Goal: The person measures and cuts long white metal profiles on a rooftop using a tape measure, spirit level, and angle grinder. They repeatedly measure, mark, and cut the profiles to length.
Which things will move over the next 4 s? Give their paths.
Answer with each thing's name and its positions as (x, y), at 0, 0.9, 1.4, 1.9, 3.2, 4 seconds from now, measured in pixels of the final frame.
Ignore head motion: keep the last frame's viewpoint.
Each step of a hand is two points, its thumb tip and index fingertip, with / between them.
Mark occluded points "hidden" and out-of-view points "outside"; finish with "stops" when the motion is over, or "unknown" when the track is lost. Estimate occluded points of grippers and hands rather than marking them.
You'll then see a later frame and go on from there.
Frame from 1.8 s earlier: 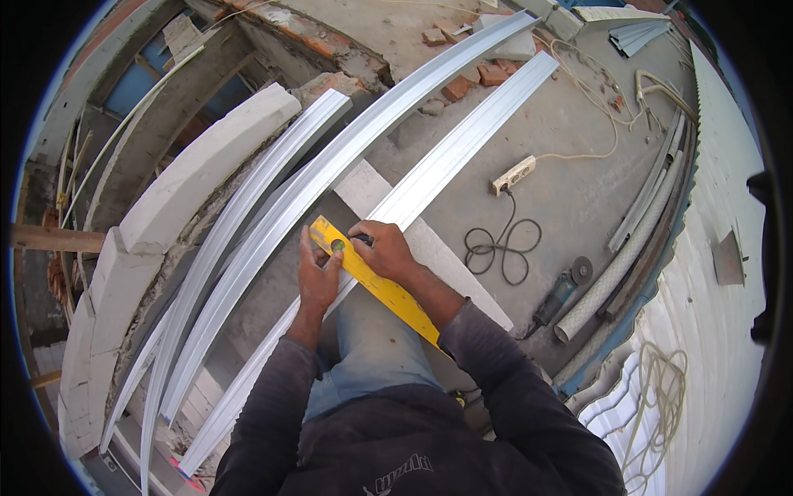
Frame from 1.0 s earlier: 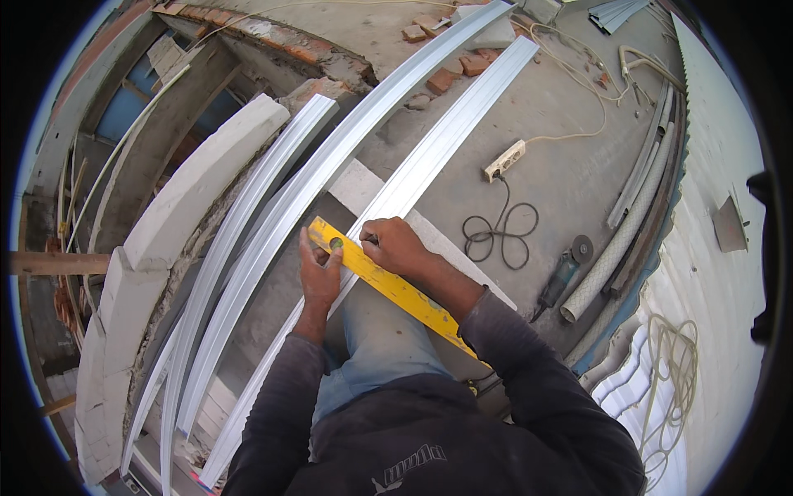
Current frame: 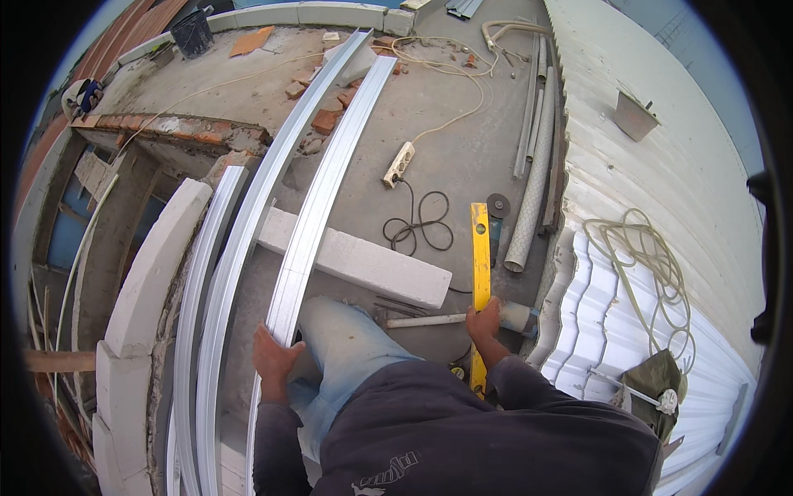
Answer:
yellow spirit level: (481, 295) (472, 340) (472, 340) (472, 340) (472, 340) hidden
teal angle grinder: (494, 229) (491, 227) (493, 224) (539, 163) (419, 243) (463, 187)
long white metal profile: (292, 285) (295, 291) (299, 306) (305, 287) (290, 318) (305, 296)
left hand: (300, 345)/(261, 324) (301, 353)/(271, 334) (310, 341)/(284, 317) (323, 307)/(294, 281) (351, 333)/(320, 311) (315, 329)/(286, 314)
right hand: (472, 308)/(489, 300) (482, 253)/(500, 249) (494, 214)/(493, 220) (531, 182)/(522, 155) (414, 225)/(416, 211) (479, 205)/(480, 178)

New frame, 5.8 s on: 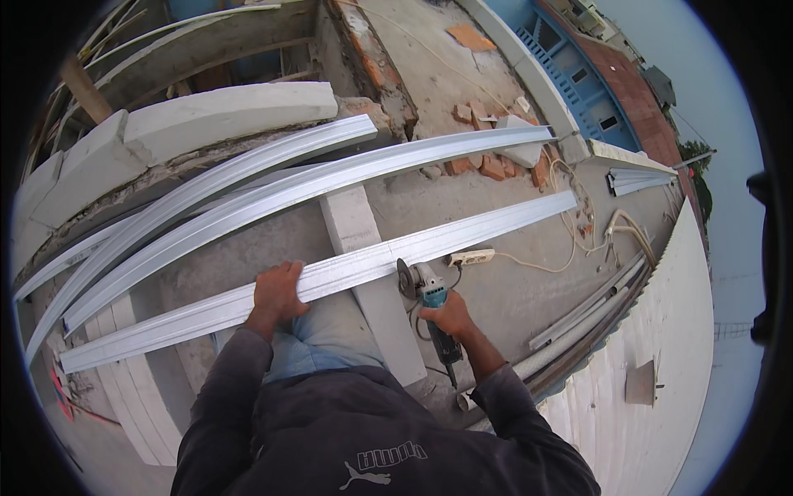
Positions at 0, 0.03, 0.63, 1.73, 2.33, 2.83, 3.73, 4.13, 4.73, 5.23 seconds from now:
teal angle grinder: (435, 304) (435, 303) (435, 298) (432, 289) (431, 278) (431, 274) (444, 301) (438, 316) (431, 297) (429, 295)
right hand: (421, 314)/(431, 302) (421, 314)/(430, 302) (422, 308)/(431, 298) (421, 300)/(429, 292) (420, 290)/(426, 283) (420, 284)/(426, 280) (430, 308)/(434, 301) (425, 322)/(430, 314) (419, 304)/(425, 294) (417, 302)/(424, 293)

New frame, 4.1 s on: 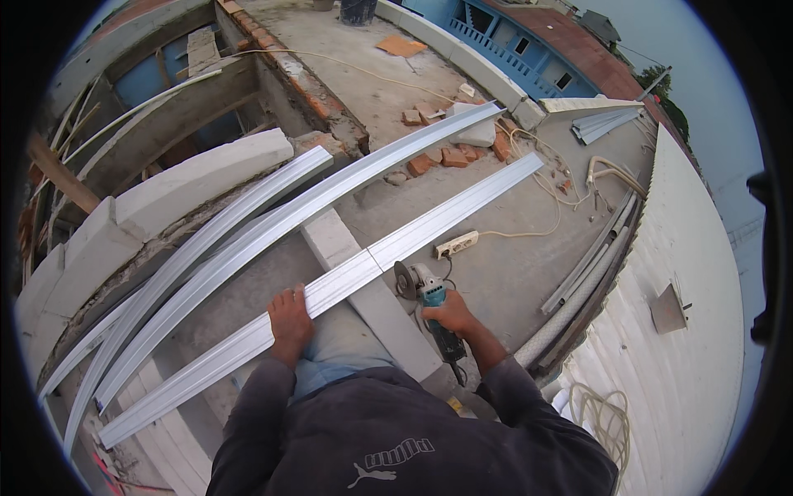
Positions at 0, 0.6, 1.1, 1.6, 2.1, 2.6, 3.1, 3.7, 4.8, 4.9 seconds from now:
teal angle grinder: (435, 304) (423, 289) (421, 288) (422, 289) (426, 291) (445, 301) (416, 279) (412, 273) (422, 287) (423, 286)
long white metal profile: (335, 285) (328, 284) (327, 286) (321, 287) (320, 287) (328, 274) (328, 275) (325, 273) (317, 263) (318, 264)
left hand: (308, 319)/(298, 286) (301, 317)/(297, 287) (302, 315)/(298, 288) (302, 315)/(299, 287) (304, 313)/(300, 285) (299, 315)/(302, 300) (297, 311)/(298, 299) (296, 309)/(297, 299) (299, 299)/(293, 259) (298, 302)/(291, 262)
right hand: (424, 313)/(428, 305) (413, 298)/(418, 288) (411, 298)/(418, 288) (413, 301)/(419, 292) (417, 304)/(424, 296) (433, 308)/(437, 300) (406, 290)/(411, 278) (402, 284)/(409, 274) (412, 297)/(415, 287) (412, 297)/(416, 287)

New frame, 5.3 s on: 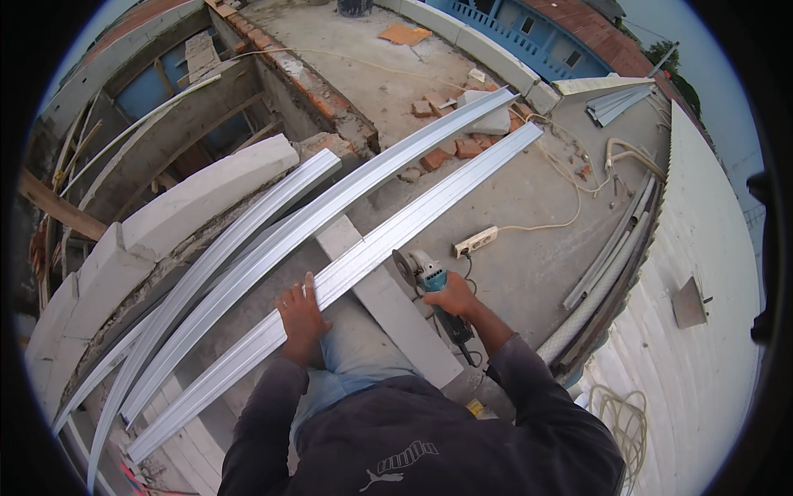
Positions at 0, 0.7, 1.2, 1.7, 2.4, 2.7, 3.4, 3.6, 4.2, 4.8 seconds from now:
teal angle grinder: (436, 288) (421, 269) (420, 265) (419, 260) (424, 260) (429, 268) (421, 253) (418, 249) (439, 280) (427, 280)
left hand: (321, 315)/(307, 277) (304, 305)/(308, 274) (305, 305)/(310, 274) (308, 305)/(312, 273) stops
right hand: (427, 300)/(432, 288) (412, 279)/(417, 266) (410, 276)/(416, 264) (409, 271)/(414, 259) (416, 273)/(422, 262) (420, 281)/(424, 269) (409, 266)/(416, 254) (408, 263)/(414, 252) (430, 292)/(432, 282) (417, 290)/(423, 280)

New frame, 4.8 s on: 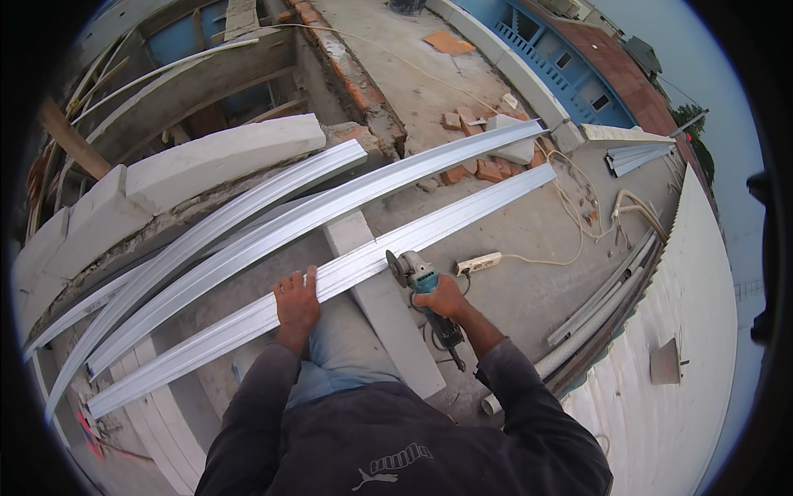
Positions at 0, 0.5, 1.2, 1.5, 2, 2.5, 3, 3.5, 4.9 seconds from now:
teal angle grinder: (428, 293) (425, 281) (429, 273) (429, 271) (426, 268) (456, 277) (468, 327) (441, 307) (467, 345)
long white metal profile: (337, 275) (324, 281) (304, 292) (304, 293) (302, 292) (289, 300) (277, 301) (270, 298) (289, 322)
left hand: (309, 290)/(310, 268) (314, 290)/(313, 268) (315, 287)/(315, 267) (315, 286)/(316, 267) (316, 285)/(316, 267) (314, 288)/(314, 267) (305, 303)/(311, 272) (300, 303)/(307, 284) (431, 392)/(421, 382)
right hand: (417, 301)/(423, 292) (414, 290)/(423, 282) (419, 283)/(425, 278) (418, 281)/(424, 275) (415, 279)/(421, 273) (443, 285)/(446, 279) (454, 328)/(458, 321) (429, 314)/(433, 306) (484, 332)/(470, 328)

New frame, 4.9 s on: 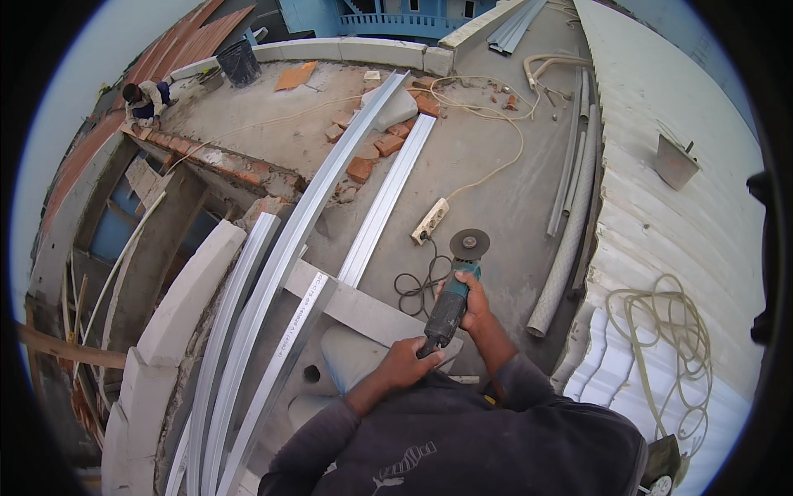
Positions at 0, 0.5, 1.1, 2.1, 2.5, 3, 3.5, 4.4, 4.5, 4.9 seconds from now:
teal angle grinder: (452, 295) (494, 292) (502, 288) (508, 296) (496, 293) stops
long white metal profile: (275, 366) (275, 366) (275, 366) (264, 371) (263, 361) (254, 380) (226, 409) hidden hidden (260, 415)
left hand: (440, 357)/(430, 354) (293, 406)/(290, 405) (302, 431)/(297, 432) (268, 452)/(256, 431) (272, 450)/(268, 426) (274, 450)/(270, 429) (252, 433)/(243, 407) unknown
right hand: (457, 274)/(446, 279) (496, 276)/(487, 281) (501, 276)/(493, 283) (503, 312)/(517, 304) (391, 332)/(407, 309) (385, 331)/(403, 310) (377, 317)/(394, 296) outside/(152, 491) (236, 485)/(179, 467) (324, 353)/(292, 343)

